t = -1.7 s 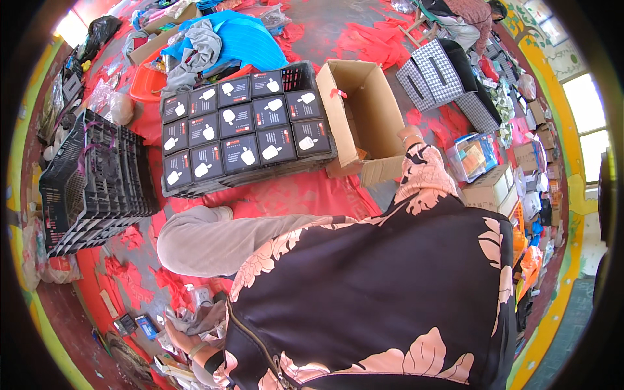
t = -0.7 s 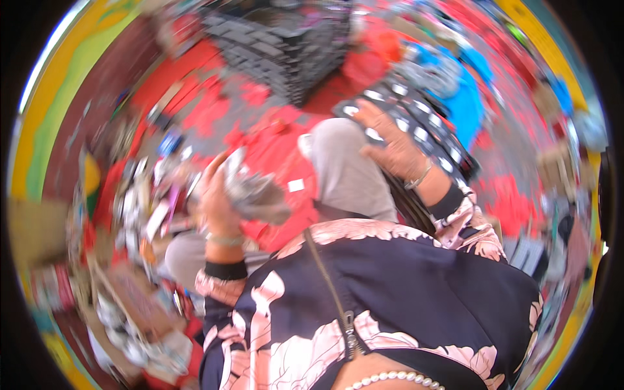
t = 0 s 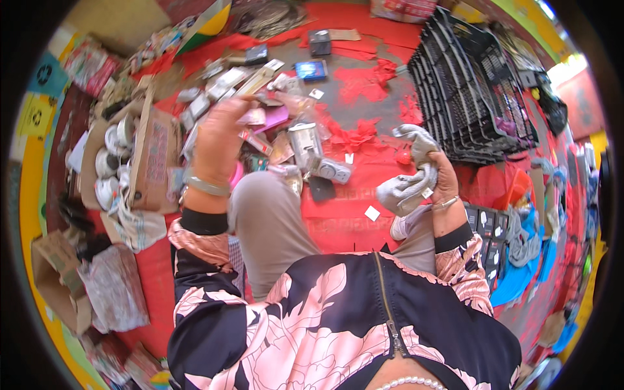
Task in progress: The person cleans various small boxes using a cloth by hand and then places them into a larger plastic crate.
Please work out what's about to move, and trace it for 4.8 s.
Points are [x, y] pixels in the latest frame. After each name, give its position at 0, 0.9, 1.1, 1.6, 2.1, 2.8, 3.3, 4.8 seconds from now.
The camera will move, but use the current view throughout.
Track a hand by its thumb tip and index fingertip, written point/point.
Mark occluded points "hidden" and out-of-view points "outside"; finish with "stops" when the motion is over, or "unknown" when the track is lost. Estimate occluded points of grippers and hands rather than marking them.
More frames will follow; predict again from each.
small black product box: [256, 55] [256, 55] [256, 55] [256, 55] [256, 55] [264, 57] [320, 56] [352, 181]
grey cleaning cloth: [411, 175] [396, 206] [393, 192] [394, 163] [402, 145] [406, 141] [426, 136] [510, 155]
left hand: [231, 113]/[245, 106] [245, 211]/[248, 209] [241, 177]/[240, 175] [254, 66]/[241, 67] [261, 56]/[239, 54] [269, 63]/[250, 58] [298, 54]/[298, 52] [297, 199]/[314, 157]
right hand: [427, 153]/[417, 141] [410, 172]/[398, 170] [397, 154]/[392, 161] [393, 146]/[394, 152] [408, 134]/[407, 140] [413, 131]/[412, 137] [447, 118]/[429, 121] [552, 99]/[541, 86]

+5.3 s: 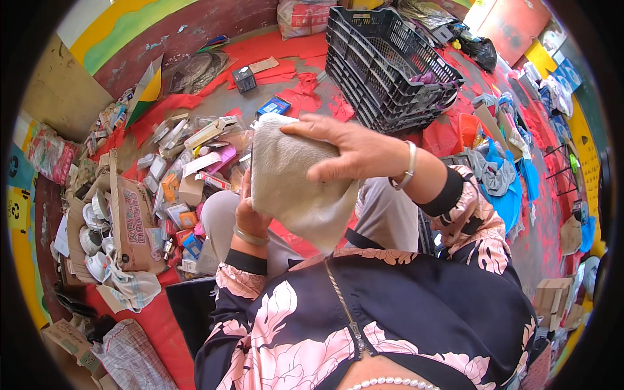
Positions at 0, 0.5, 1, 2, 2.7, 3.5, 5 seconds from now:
small black product box: [282, 174] [275, 179] [314, 197] [287, 161] [253, 168] [264, 161] [309, 180]
grey cleaning cloth: [297, 180] [308, 181] [296, 144] [321, 121] [287, 147] [287, 143] [364, 137]
left hand: [254, 198]/[266, 163] [291, 208]/[273, 158] [284, 211]/[287, 168] [267, 181]/[273, 161] [248, 175]/[258, 162] [247, 180]/[268, 158] [305, 207]/[280, 159]
right hand: [311, 190]/[284, 130] [310, 188]/[288, 140] [292, 134]/[285, 145] [331, 122]/[314, 132] [267, 193]/[257, 176] [291, 166]/[292, 123] [370, 136]/[361, 128]

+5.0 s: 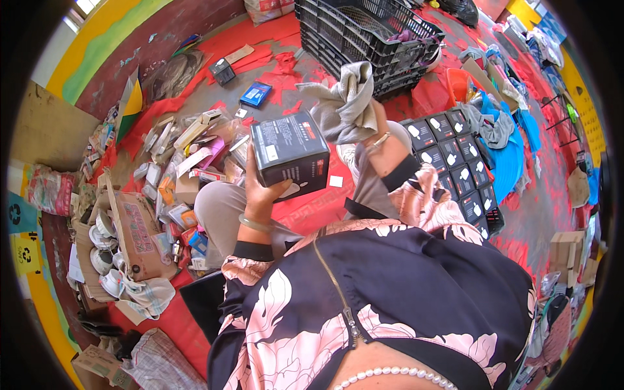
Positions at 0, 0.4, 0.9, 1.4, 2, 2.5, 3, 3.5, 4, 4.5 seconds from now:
small black product box: [291, 154] [282, 178] [287, 155] [268, 150] [287, 140] [274, 172] [270, 151] [245, 149] [272, 150] [272, 153]
grey cleaning cloth: [344, 102] [302, 165] [331, 100] [300, 152] [338, 132] [261, 121] [344, 106] [270, 142] [329, 131] [303, 145]
left hand: [291, 182]/[260, 139] [302, 186]/[281, 149] [282, 186]/[260, 139] [287, 178]/[252, 140] [302, 180]/[237, 138] [305, 180]/[258, 137] [278, 176]/[234, 138] [269, 167]/[233, 141] [234, 165]/[252, 144] [249, 158]/[259, 145]
right hand: [350, 100]/[340, 94] [286, 151]/[272, 131] [339, 83]/[334, 86] [293, 129]/[286, 119] [312, 117]/[301, 112] [265, 162]/[252, 134] [327, 85]/[322, 74] [280, 157]/[265, 132] [315, 102]/[300, 101] [291, 121]/[284, 124]

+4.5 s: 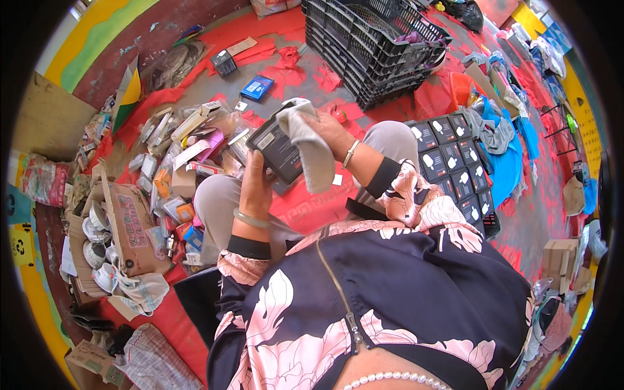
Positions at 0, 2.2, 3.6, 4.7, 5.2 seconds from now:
small black product box: [278, 148] [257, 140] [335, 130] [345, 104] [533, 215]
grey cleaning cloth: [309, 141] [301, 170] [294, 152] [342, 163] [301, 121]
left hand: [254, 152]/[264, 139] [213, 172]/[246, 134] [279, 133]/[284, 113] [313, 122]/[331, 108] [254, 86]/[263, 88]
right hand: [299, 117]/[291, 120] [302, 141]/[295, 137] [368, 122]/[351, 104] [374, 127]/[383, 87] [534, 236]/[539, 232]

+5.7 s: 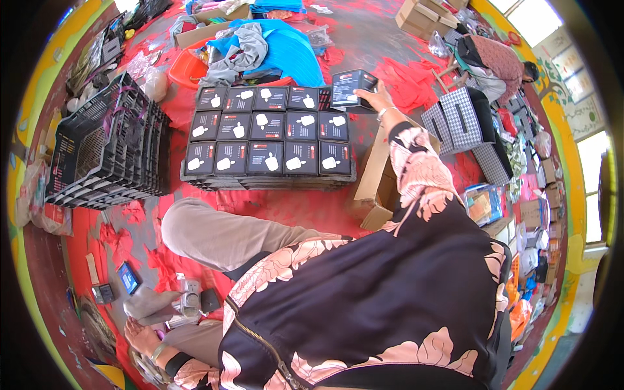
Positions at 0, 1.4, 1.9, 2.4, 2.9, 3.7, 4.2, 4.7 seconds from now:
small black product box: [353, 91] [330, 89] [328, 93] [326, 92] [333, 90] [329, 91] [325, 91] [331, 91]
grey cleaning cloth: [151, 304] [160, 325] [159, 320] [164, 324] [163, 320] [164, 315] [162, 318] [165, 314]
left hand: [125, 330]/[126, 320] [134, 349]/[135, 340] [132, 344]/[135, 335] [136, 348]/[138, 340] [136, 347]/[138, 339] [134, 342]/[136, 334] [136, 343]/[138, 335] [133, 334]/[136, 327]
right hand: [354, 92]/[376, 80] [317, 88]/[347, 74] [328, 85]/[347, 62] [332, 102]/[320, 77] [327, 83]/[354, 74] [324, 84]/[344, 83] [321, 87]/[352, 77] [324, 84]/[347, 79]

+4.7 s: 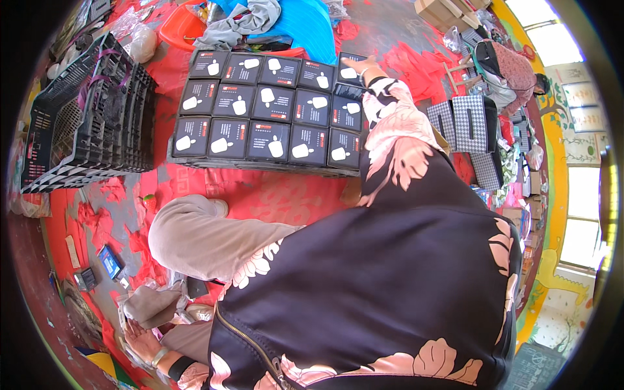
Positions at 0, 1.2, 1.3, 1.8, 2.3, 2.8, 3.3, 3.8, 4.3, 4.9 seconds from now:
small black product box: [352, 75] [355, 76] [354, 78] [353, 78] [348, 83] [350, 86] [348, 89] [351, 94] stops
grey cleaning cloth: [152, 305] [151, 306] [152, 307] [149, 310] [151, 307] [145, 307] [149, 311] [137, 302] [137, 305] [138, 298]
left hand: [123, 332]/[124, 322] [122, 327]/[125, 321] [124, 330]/[126, 324] [120, 334]/[122, 327] [123, 331]/[124, 325] [116, 330]/[119, 324] [119, 335]/[121, 328] [108, 323]/[110, 317] [108, 328]/[111, 322] [108, 319]/[110, 312]
right hand: [344, 64]/[368, 62] [368, 73]/[364, 82] [368, 73]/[363, 84] [369, 51]/[377, 45] [338, 55]/[344, 60] [331, 59]/[340, 65] [330, 64]/[337, 69] [336, 69]/[338, 70] [341, 62]/[345, 63] [342, 64]/[348, 61]

